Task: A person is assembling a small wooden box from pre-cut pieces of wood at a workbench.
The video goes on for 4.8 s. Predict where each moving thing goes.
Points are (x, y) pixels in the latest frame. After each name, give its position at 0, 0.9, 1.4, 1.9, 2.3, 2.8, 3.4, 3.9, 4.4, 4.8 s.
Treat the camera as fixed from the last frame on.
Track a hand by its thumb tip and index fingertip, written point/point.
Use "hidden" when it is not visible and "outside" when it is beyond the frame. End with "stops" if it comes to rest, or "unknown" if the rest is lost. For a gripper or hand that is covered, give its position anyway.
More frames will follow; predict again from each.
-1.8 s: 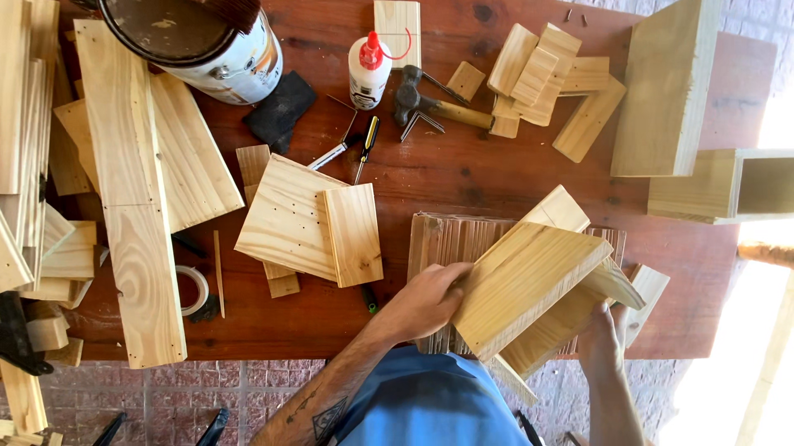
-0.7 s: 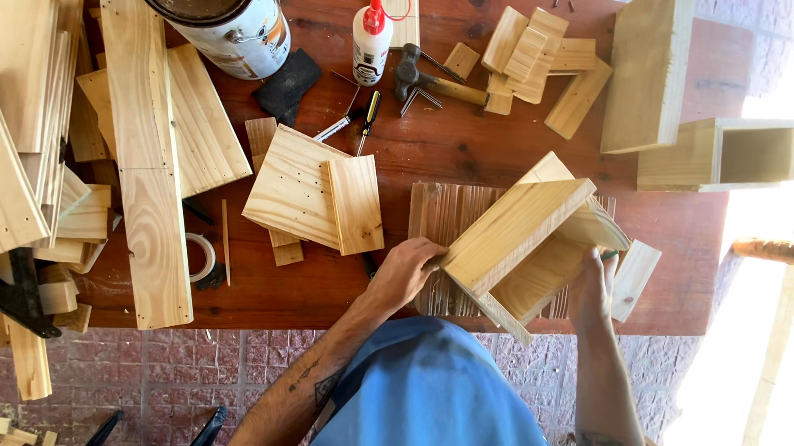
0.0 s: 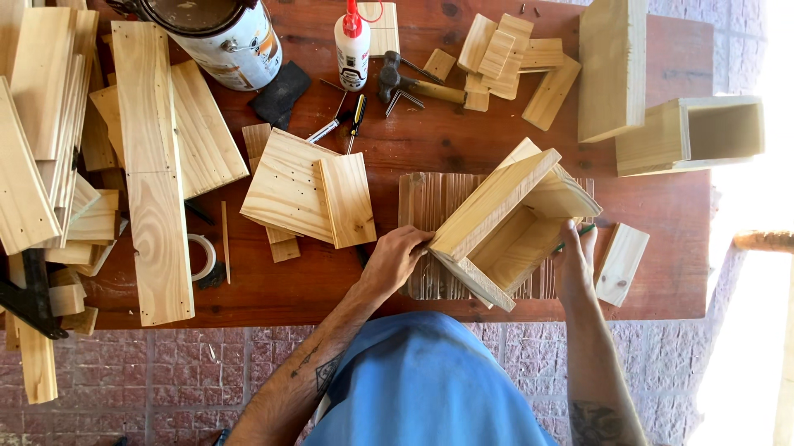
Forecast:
left hand: (428, 252)/(436, 238) (426, 248)/(435, 235) (427, 249)/(436, 236) (423, 245)/(438, 240) (441, 238)/(453, 229) (420, 251)/(451, 225) (433, 265)/(450, 233) stops
right hand: (572, 223)/(574, 230) (575, 226)/(569, 231) (576, 219)/(568, 223) (584, 224)/(571, 211) (587, 234)/(574, 215) (585, 230)/(584, 209) (585, 227)/(578, 206) (588, 225)/(576, 203) (583, 225)/(573, 201) (587, 219)/(566, 197)

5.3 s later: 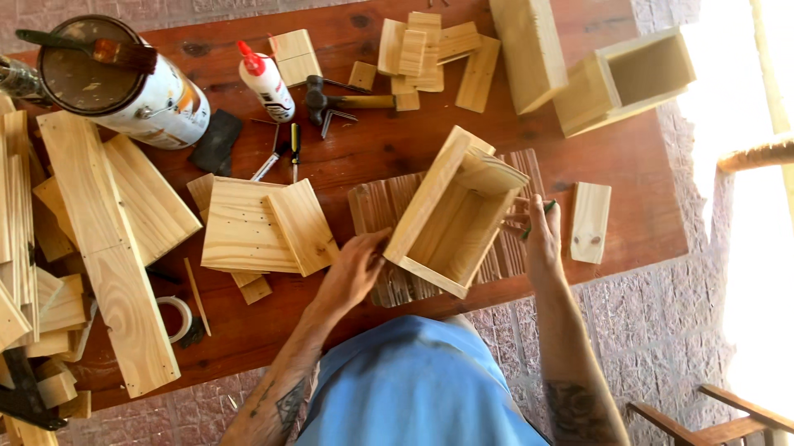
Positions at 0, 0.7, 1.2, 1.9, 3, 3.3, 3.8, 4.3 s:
open wooden box frame: (457, 213) (457, 213) (457, 213) (458, 213) (451, 219) (452, 219) (465, 212) (479, 216)
green pencil: (537, 219) (529, 238) (540, 211) (505, 170) (496, 176) (500, 183) (538, 185) (529, 259)
left hand: (384, 262)/(391, 234) (382, 251)/(380, 229) (504, 236)/(473, 169) (482, 258)/(438, 193) (482, 264)/(429, 199) (478, 268)/(433, 194) (486, 265)/(459, 181) (453, 248)/(422, 204)
right hand: (538, 195)/(532, 205) (547, 211)/(524, 231) (546, 204)/(531, 210) (507, 168)/(494, 171) (496, 174)/(488, 177) (503, 184)/(492, 185) (541, 186)/(534, 185) (527, 261)/(522, 260)

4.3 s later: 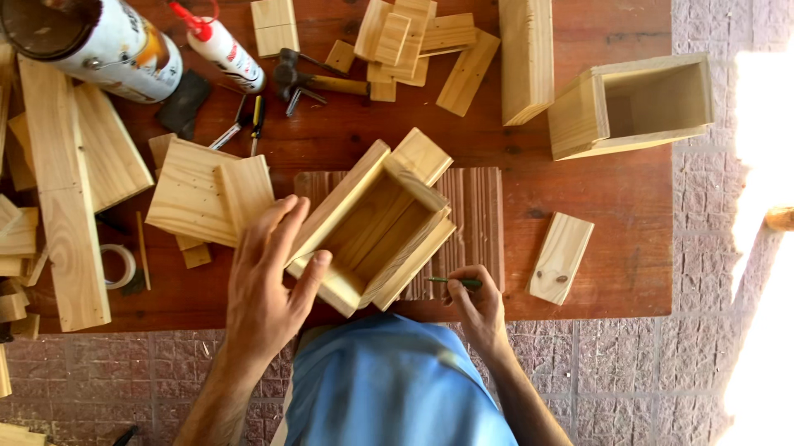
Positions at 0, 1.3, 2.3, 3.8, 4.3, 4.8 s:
green pencil: (455, 281) hidden (360, 289) (369, 295) (370, 292) (378, 323)
left hand: (326, 256)/(302, 201) (334, 285)/(329, 211) (331, 281)/(327, 211) (328, 284)/(326, 214) (329, 282)/(327, 212) (338, 294)/(336, 254)
right hand: (452, 282)/(450, 280) (338, 292)/(331, 279) (360, 307)/(357, 292) (365, 312)/(364, 298) (365, 307)/(364, 294) (376, 326)/(373, 319)

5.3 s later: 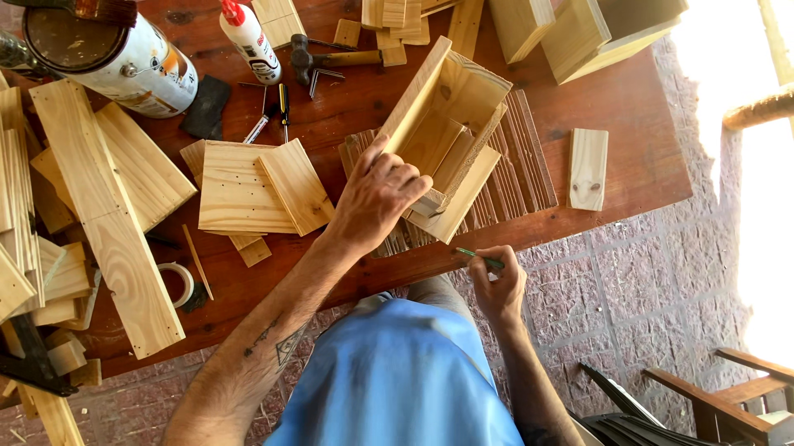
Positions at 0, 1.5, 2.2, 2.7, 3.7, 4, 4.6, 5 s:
green pencil: (480, 258) (444, 234) (448, 233) (442, 235) (449, 231) (456, 229) (448, 233) (445, 234)
left hand: (411, 190)/(424, 185) (398, 243)/(417, 224) stops
right hand: (480, 258)/(481, 255) (441, 235)/(444, 230) (442, 233)/(447, 228) (438, 236)/(442, 231) (446, 230)/(447, 227) (451, 228)/(453, 225) (445, 232)/(447, 230) (439, 234)/(444, 232)

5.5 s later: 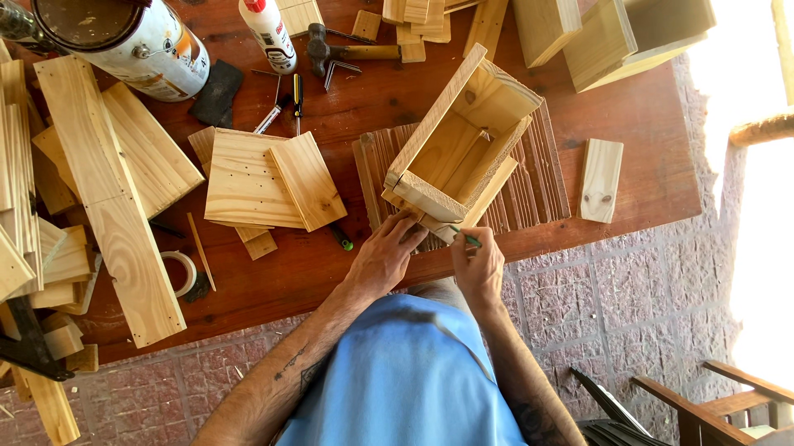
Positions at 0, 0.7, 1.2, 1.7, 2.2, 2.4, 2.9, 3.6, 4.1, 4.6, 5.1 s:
open wooden box frame: (463, 136) (463, 136) (451, 148) (371, 193) (275, 325) (283, 296) (270, 204) (276, 154) (383, 71) (390, 98) (390, 83)
green pencil: (465, 237) (520, 240) (523, 196) (576, 142) (572, 140) (570, 139) stops
longer pine board with pencil lines: (445, 151) (445, 151) (445, 151) (445, 151) (445, 151) (445, 151) (445, 151) (445, 151) (445, 151) (445, 151) (452, 172)
shorter pine board: (484, 193) (484, 193) (484, 193) (484, 193) (484, 193) (484, 193) (454, 221) (450, 230) stops
left hand: (407, 248)/(425, 233) (390, 238)/(406, 237) (439, 137)/(420, 119) (359, 178)/(329, 178) (254, 330)/(235, 360) (262, 302)/(243, 320) (244, 198)/(227, 202) (259, 131)/(235, 136) (378, 49)/(378, 15) (394, 78)/(387, 54) (393, 163)/(400, 147)
right hand: (463, 235)/(464, 233) (509, 230)/(501, 239) (504, 198)/(518, 209) (573, 144)/(569, 133) (559, 113)/(557, 101) (518, 137)/(515, 128) (478, 209)/(498, 187) (487, 218)/(497, 208) (507, 243)/(513, 234) (531, 253)/(535, 245) (497, 200)/(476, 151)

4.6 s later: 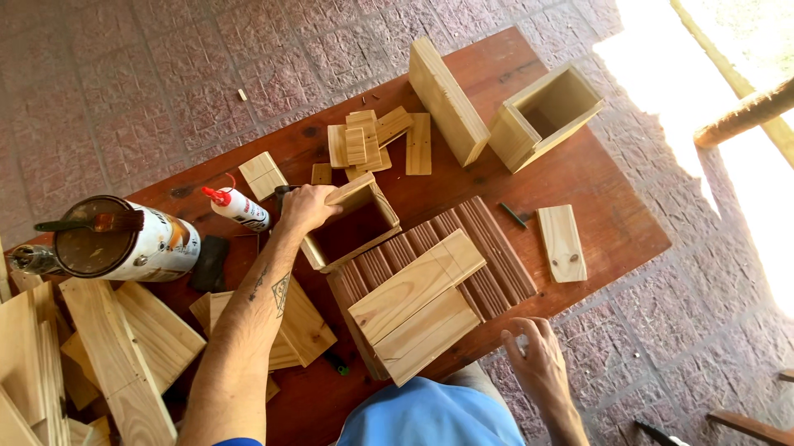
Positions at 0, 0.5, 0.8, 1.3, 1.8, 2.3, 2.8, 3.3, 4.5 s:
longer pine board with pencil lines: (417, 286) (404, 287) (402, 290) (421, 295) (483, 290) (492, 284) (531, 213) (543, 232) (509, 261)
shorter pine board: (427, 336) (427, 336) (427, 336) (401, 342) (417, 322) (428, 322) (369, 360) (306, 384) (294, 327)
left hand: (344, 210)/(335, 191) (354, 290)/(356, 275) (371, 407)/(376, 400) (416, 360)/(419, 360) (446, 323)/(431, 315) (458, 320)/(465, 347) (395, 362)/(379, 347) (306, 385)/(300, 393) (433, 280)/(419, 276)
right hand: (506, 336)/(510, 326) (461, 292)/(429, 253) (466, 291)/(415, 251) (446, 272)/(450, 274) (465, 266)/(485, 270) (478, 258)/(487, 272) (536, 189)/(519, 182) (533, 204)/(533, 220) (516, 232)/(511, 218)

